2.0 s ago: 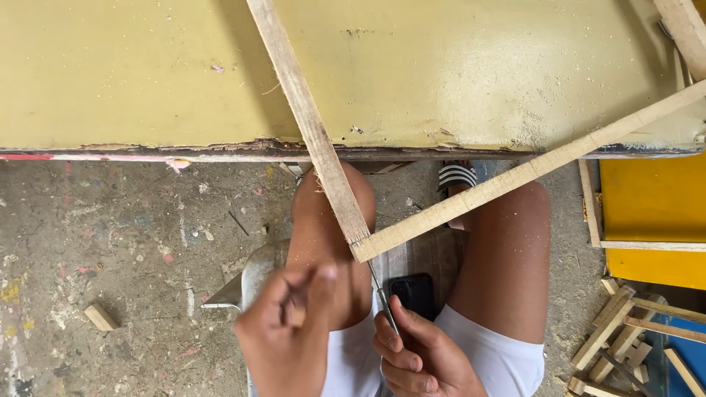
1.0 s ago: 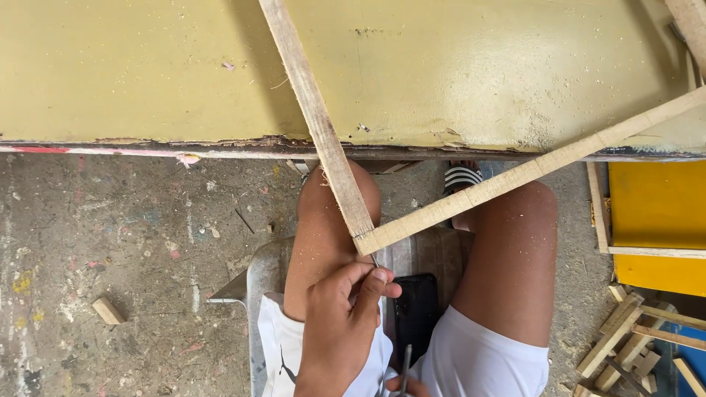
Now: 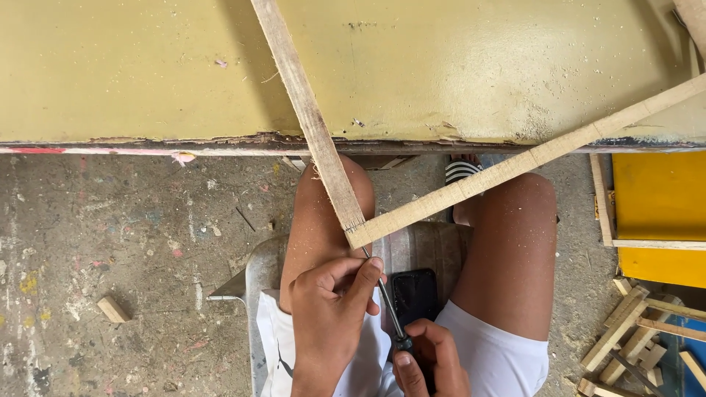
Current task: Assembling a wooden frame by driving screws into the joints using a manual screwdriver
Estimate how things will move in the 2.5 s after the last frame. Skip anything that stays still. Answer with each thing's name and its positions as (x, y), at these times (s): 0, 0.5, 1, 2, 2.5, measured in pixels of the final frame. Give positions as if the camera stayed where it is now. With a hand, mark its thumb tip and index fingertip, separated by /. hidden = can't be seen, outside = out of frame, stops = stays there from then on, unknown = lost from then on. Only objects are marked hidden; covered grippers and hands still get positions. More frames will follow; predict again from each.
black-handled screwdriver: (400, 335) (408, 332) (401, 335) (416, 329) (406, 336)
left hand: (377, 260)/(385, 275) (378, 260)/(386, 274) (369, 263)/(392, 263) (379, 254)/(378, 267) (377, 266)/(389, 273)
right hand: (401, 352)/(408, 334) (404, 339)/(417, 329) (396, 343)/(410, 336) (424, 346)/(426, 326) (423, 338)/(415, 334)

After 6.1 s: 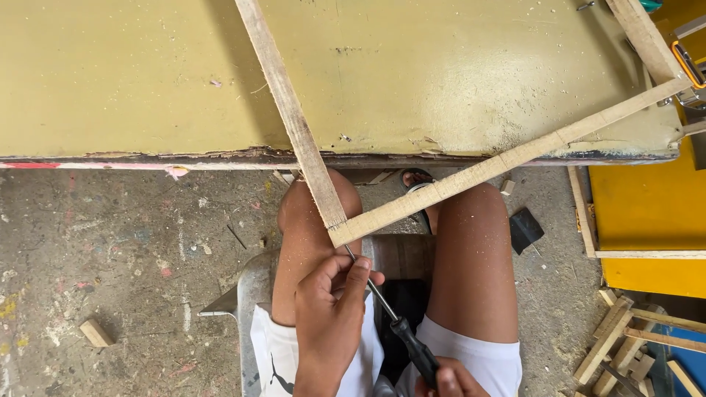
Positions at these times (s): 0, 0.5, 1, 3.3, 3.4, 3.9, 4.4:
black-handled screwdriver: hidden (398, 329) (387, 328) hidden (496, 297) (470, 310) (452, 311)
small dark screw: hidden hidden hidden (531, 88) (520, 139) (434, 244) (423, 253)
left hand: (364, 259)/(375, 269) (363, 257)/(375, 275) (361, 256)/(370, 270) (527, 76)/(528, 92) (516, 130)/(521, 138) (440, 255)/(438, 235) (429, 261)/(431, 249)

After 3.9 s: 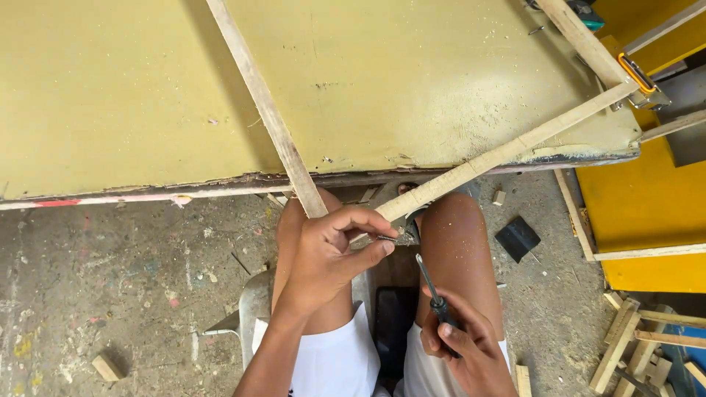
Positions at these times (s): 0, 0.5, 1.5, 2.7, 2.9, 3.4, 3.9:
black-handled screwdriver: (437, 301) (422, 304) (377, 326) (372, 327) (373, 327) (375, 325) (378, 319)
small dark screw: (386, 237) (378, 245) (338, 262) (333, 259) (332, 257) (332, 260) hidden
left hand: (392, 246)/(389, 229) (384, 252)/(384, 241) (345, 270)/(346, 259) (347, 270)/(358, 281) (345, 269)/(354, 282) (299, 258)/(319, 262) (325, 184)/(286, 162)
right hand: (443, 328)/(427, 291) (428, 326)/(413, 292) (377, 343)/(371, 311) (382, 344)/(389, 333) (380, 372)/(399, 355) (404, 351)/(380, 354) (394, 354)/(391, 339)

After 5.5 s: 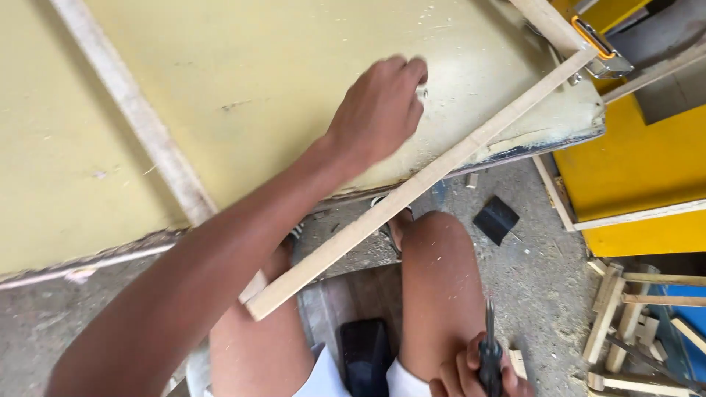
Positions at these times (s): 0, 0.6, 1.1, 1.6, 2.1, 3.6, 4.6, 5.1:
black-handled screwdriver: (490, 348) (366, 357) (373, 366) (373, 363) (375, 358) (334, 387) (343, 367) (354, 367)
small dark screw: (421, 93) outside outside outside outside (250, 338) (241, 343) (255, 364)
wooden slat frame: (340, 244) (340, 244) (340, 244) (340, 244) (340, 244) (340, 244) (340, 244) (352, 231)
left hand: (408, 93)/(419, 86) (292, 334)/(307, 322) (295, 340)/(299, 341) (290, 343)/(295, 347) (288, 342)/(292, 344) (284, 331)/(302, 328) (277, 331)/(292, 333) (245, 228)/(193, 225)
right hand: (510, 372)/(475, 368) (393, 380)/(376, 370) (401, 390)/(386, 375) (404, 389)/(387, 369) (395, 389)/(389, 364) outside outside/(362, 376) outside/(368, 371)

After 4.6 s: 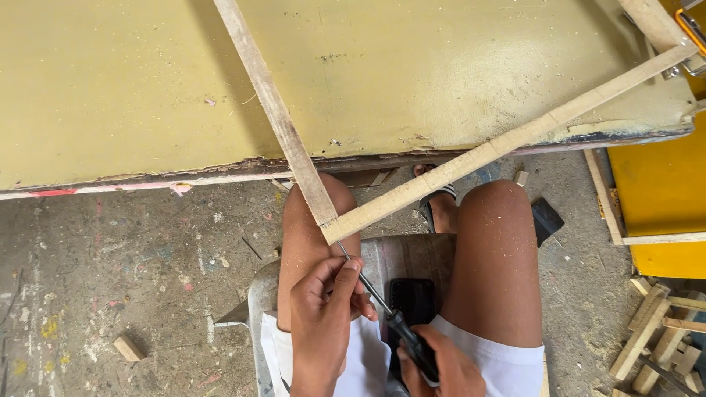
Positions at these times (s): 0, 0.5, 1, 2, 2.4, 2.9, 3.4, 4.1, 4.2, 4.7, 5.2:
black-handled screwdriver: (396, 320) (411, 317) (403, 323) (419, 329) (422, 326) (412, 328) (422, 321) (411, 328) (413, 331) (402, 335) (412, 328)
small dark screw: (344, 251) (375, 251) stops
wooden slat frame: (413, 191) (432, 188) (436, 186) (453, 186) (450, 190) (443, 190) (442, 192) stops
left hand: (355, 263)/(366, 270) (342, 167)/(293, 160) (339, 176)/(307, 164) (355, 177)/(315, 161) (357, 182)/(318, 166) (350, 180)/(317, 166) (352, 183)/(322, 169) (350, 186)/(321, 170) stops
right hand: (407, 356)/(414, 330) (416, 344)/(422, 324) (418, 331)/(414, 353) (425, 330)/(430, 357) (418, 336)/(434, 334) (423, 323)/(429, 357) (419, 333)/(433, 330) (418, 344)/(404, 329) (405, 340)/(415, 339) (400, 316)/(409, 354) (406, 333)/(408, 322)

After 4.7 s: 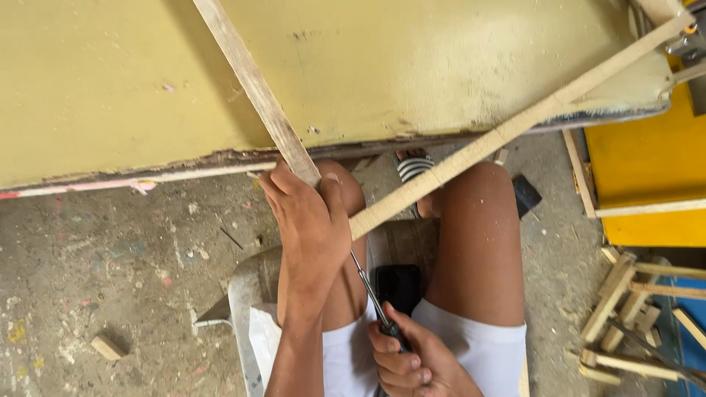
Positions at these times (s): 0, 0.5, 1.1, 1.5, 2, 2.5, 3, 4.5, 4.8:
black-handled screwdriver: (388, 326) (398, 319) (400, 327) (404, 327) (399, 315) stops
left hand: (326, 180)/(300, 167) (331, 181)/(300, 165) (328, 177)/(293, 159) (393, 312)/(404, 293) (389, 290)/(402, 297) (389, 286)/(398, 293) (391, 294)/(401, 287) (387, 300)/(394, 277) (386, 299)/(393, 277)
right hand: (386, 307)/(396, 345) (392, 326)/(395, 313) (406, 303)/(395, 315) (468, 278)/(439, 306) (410, 371)/(431, 359) (416, 360)/(416, 360) (429, 334)/(423, 372) (411, 363)/(415, 356) (410, 359)/(419, 361)

